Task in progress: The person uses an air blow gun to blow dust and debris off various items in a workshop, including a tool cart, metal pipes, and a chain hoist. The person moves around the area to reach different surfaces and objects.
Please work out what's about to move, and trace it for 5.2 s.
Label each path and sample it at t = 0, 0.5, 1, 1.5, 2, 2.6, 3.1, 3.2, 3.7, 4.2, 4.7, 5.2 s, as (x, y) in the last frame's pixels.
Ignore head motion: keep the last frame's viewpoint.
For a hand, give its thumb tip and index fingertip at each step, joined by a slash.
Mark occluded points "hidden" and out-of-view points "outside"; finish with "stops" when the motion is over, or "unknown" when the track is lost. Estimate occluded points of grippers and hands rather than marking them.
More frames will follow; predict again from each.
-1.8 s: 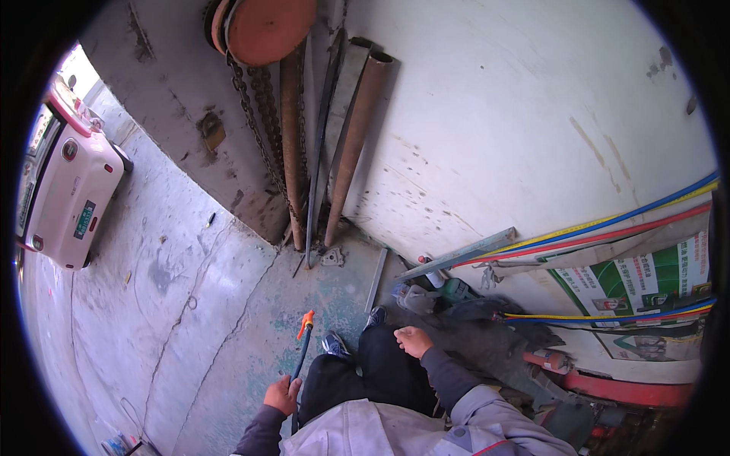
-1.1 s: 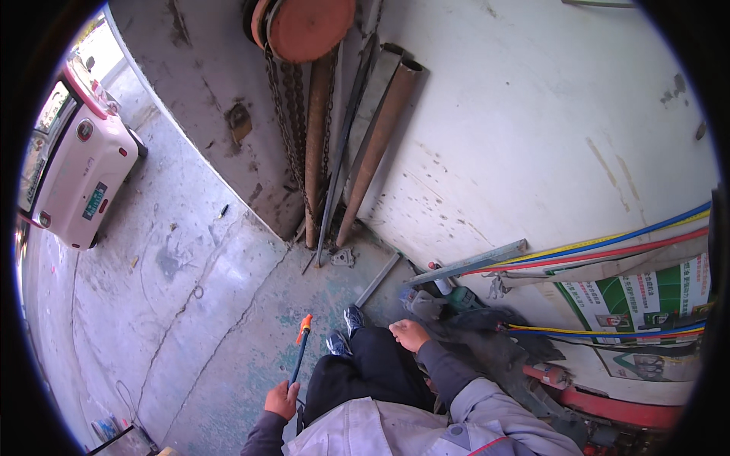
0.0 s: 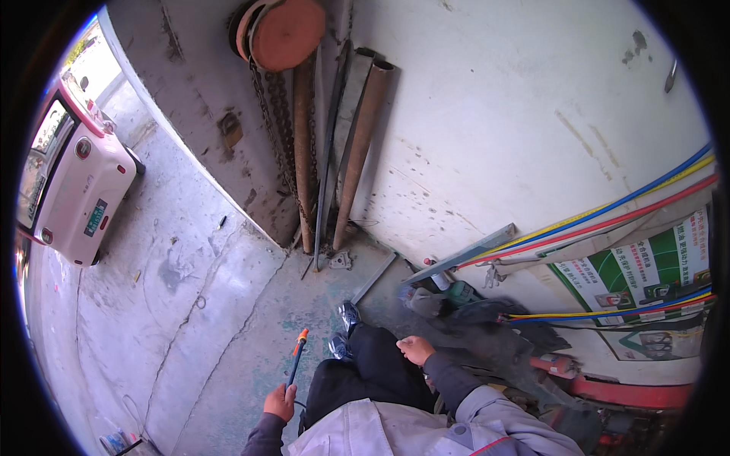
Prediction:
orange air blow gun with blue hose: (302, 339) (299, 324) (359, 301) (406, 254) (403, 252) (410, 249) (405, 249) (405, 248) (407, 235) (398, 220) (409, 229) (409, 273)
left hand: (292, 387)/(290, 397) (297, 386)/(293, 395) (358, 362)/(348, 367) (358, 335)/(350, 344) (354, 343)/(343, 351) (367, 340)/(356, 348) (368, 342)/(357, 350) (368, 345)/(357, 353) (355, 374)/(344, 379) (340, 391)/(328, 400) (341, 388)/(329, 397) (329, 395)/(319, 404)
right hand: (397, 342)/(400, 345) (385, 331)/(390, 333) (360, 312)/(358, 321) (401, 268)/(399, 270) (403, 266)/(399, 270) (413, 264)/(409, 269) (407, 263)/(404, 270) (408, 261)/(405, 268) (407, 244)/(404, 255) (396, 228)/(398, 243) (407, 239)/(407, 253) (407, 283)/(407, 292)

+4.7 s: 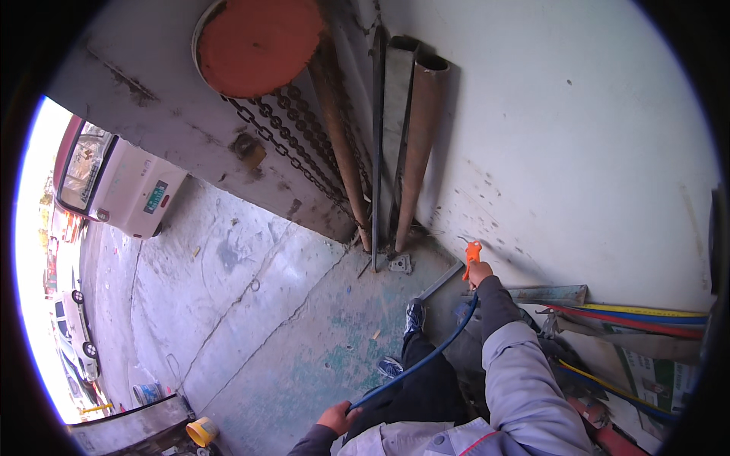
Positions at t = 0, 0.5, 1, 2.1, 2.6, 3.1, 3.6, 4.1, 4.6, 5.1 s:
orange air blow gun with blue hose: (472, 254) (464, 302) (474, 296) (452, 261) (450, 259) (456, 254) (462, 260) (459, 271) (457, 274) (465, 273)
hoist pull chain: (281, 149) (281, 149) (281, 149) (281, 149) (281, 149) (281, 149) (281, 149) (317, 138) (326, 213) (285, 194)
left hand: (361, 410)/(348, 414) (348, 413)/(337, 417) (352, 415)/(342, 419) (369, 396)/(360, 396) (373, 395)/(364, 392) (367, 361)/(356, 353) (335, 176)/(317, 174) (347, 138)/(334, 150) (340, 214)/(342, 232) (243, 138)/(252, 174)
right hand: (470, 260)/(467, 277) (462, 307)/(460, 317) (470, 299)/(468, 310) (451, 267)/(449, 281) (449, 266)/(446, 279) (450, 262)/(447, 275) (462, 267)/(458, 278) (458, 281)/(454, 286) (456, 283)/(454, 290) (465, 279)/(463, 288)

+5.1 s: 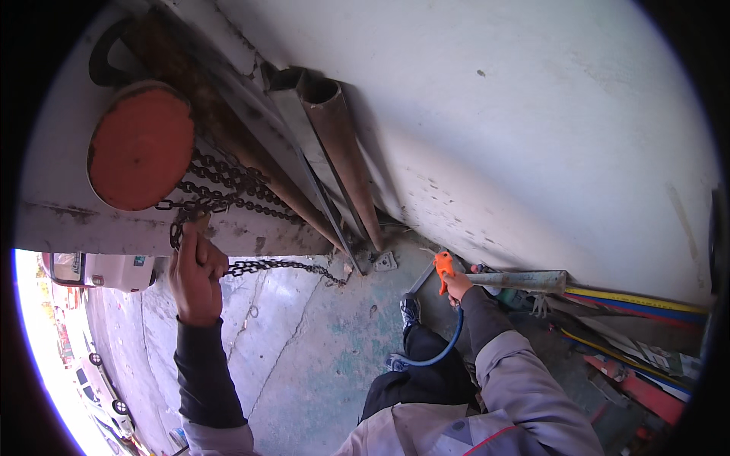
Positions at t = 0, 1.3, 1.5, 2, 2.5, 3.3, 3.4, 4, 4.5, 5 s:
orange air blow gun with blue hose: (444, 266) (387, 273) (380, 279) (358, 290) (421, 237) (422, 243) (428, 236) (428, 241) (439, 245) (460, 248)
hoist pull chain: (222, 269) (210, 292) (204, 291) (185, 300) (221, 264) (205, 276) (188, 275) (229, 237) (254, 223) (254, 245)
left hand: (172, 228)/(190, 259) (125, 264)/(157, 294) (118, 264)/(150, 295) (97, 272)/(127, 302) (163, 239)/(187, 262) (141, 231)/(170, 260) (115, 231)/(146, 257) (186, 205)/(212, 224) (252, 212)/(265, 219) (283, 259)/(278, 253)
right hand: (445, 273)/(444, 282) (391, 288)/(391, 292) (383, 294)/(384, 299) (367, 303)/(370, 307) (419, 250)/(420, 263) (426, 250)/(428, 263) (424, 251)/(427, 264) (424, 257)/(428, 271) (437, 258)/(442, 266) (454, 264)/(458, 267)

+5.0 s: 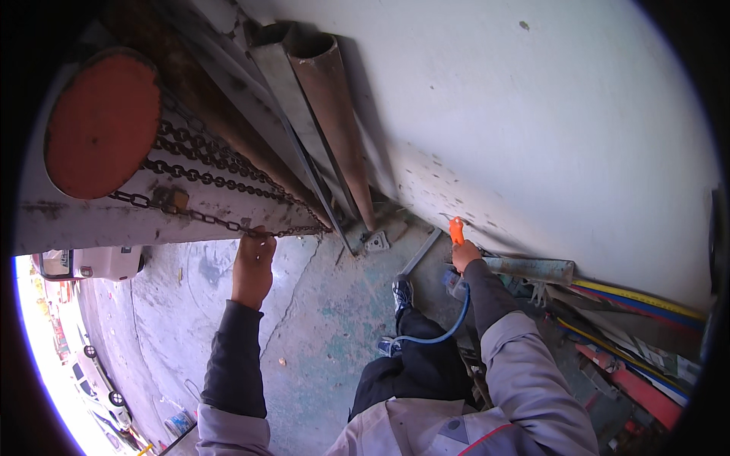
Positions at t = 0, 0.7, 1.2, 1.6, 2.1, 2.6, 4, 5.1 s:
orange air blow gun with blue hose: (456, 230) (467, 250) (443, 267) (418, 256) (413, 227) (411, 242) (437, 255) (408, 214)
hoist pull chain: (237, 228) (196, 201) stops
left hand: (269, 242)/(263, 235) (331, 388)/(325, 386) (338, 400)/(334, 399) (338, 401)/(334, 400) (341, 402)/(337, 403) (341, 403)/(337, 402) (343, 401)/(339, 400) (347, 403)/(344, 402)
right hand: (450, 247)/(454, 250) (460, 266)/(463, 277) (441, 275)/(441, 289) (419, 265)/(421, 279) (412, 238)/(415, 255) (410, 256)/(412, 268) (440, 262)/(442, 277) (404, 228)/(409, 239)

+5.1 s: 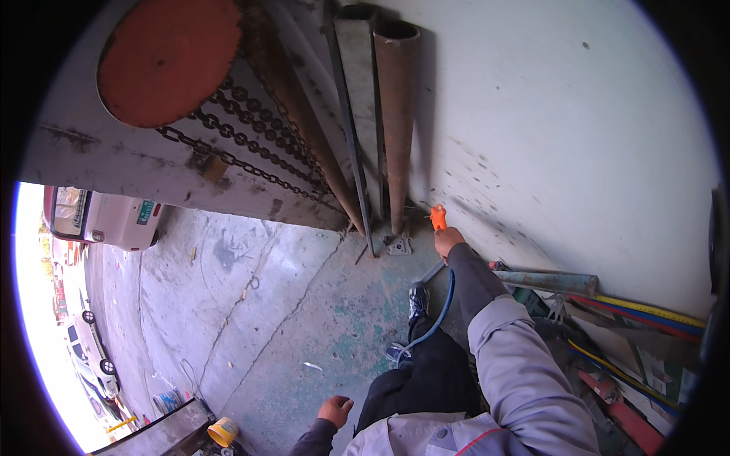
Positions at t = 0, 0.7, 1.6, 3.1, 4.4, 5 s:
orange air blow gun with blue hose: (438, 219) (468, 227) (433, 253) (407, 220) (365, 190) (408, 200)
left hand: (351, 402)/(347, 401) (352, 399)/(348, 398) (349, 403)/(345, 402) (354, 392)/(350, 391) (361, 439)/(358, 435) (351, 422)/(348, 418)
right hand: (432, 232)/(436, 244) (466, 241)/(465, 252) (430, 262)/(431, 279) (412, 244)/(423, 238) (361, 212)/(374, 205) (406, 231)/(417, 225)

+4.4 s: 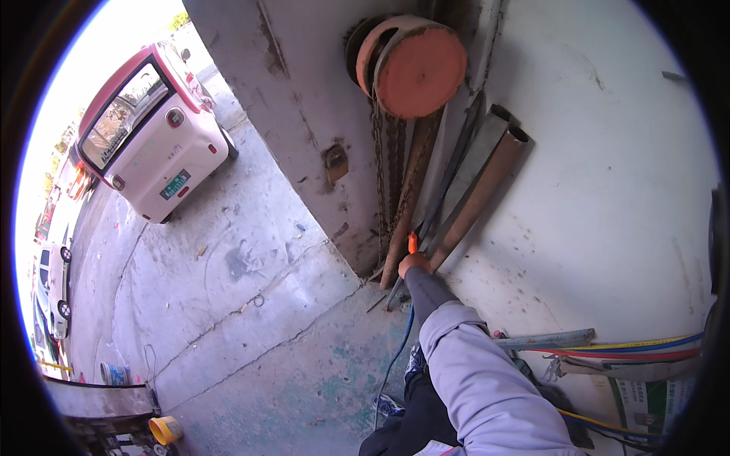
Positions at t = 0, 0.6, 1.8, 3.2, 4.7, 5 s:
orange air blow gun with blue hose: (413, 243) (460, 255) (431, 257) (550, 338) (590, 196) (581, 212)
left hand: outside (335, 455)/(331, 451) outside (335, 442)/(330, 441) (334, 423)/(327, 423) (334, 411)/(332, 412)
right hand: (406, 260)/(416, 258) (454, 279)/(462, 276) (420, 275)/(425, 276) (543, 352)/(543, 357) (595, 223)/(586, 253) (586, 220)/(587, 257)

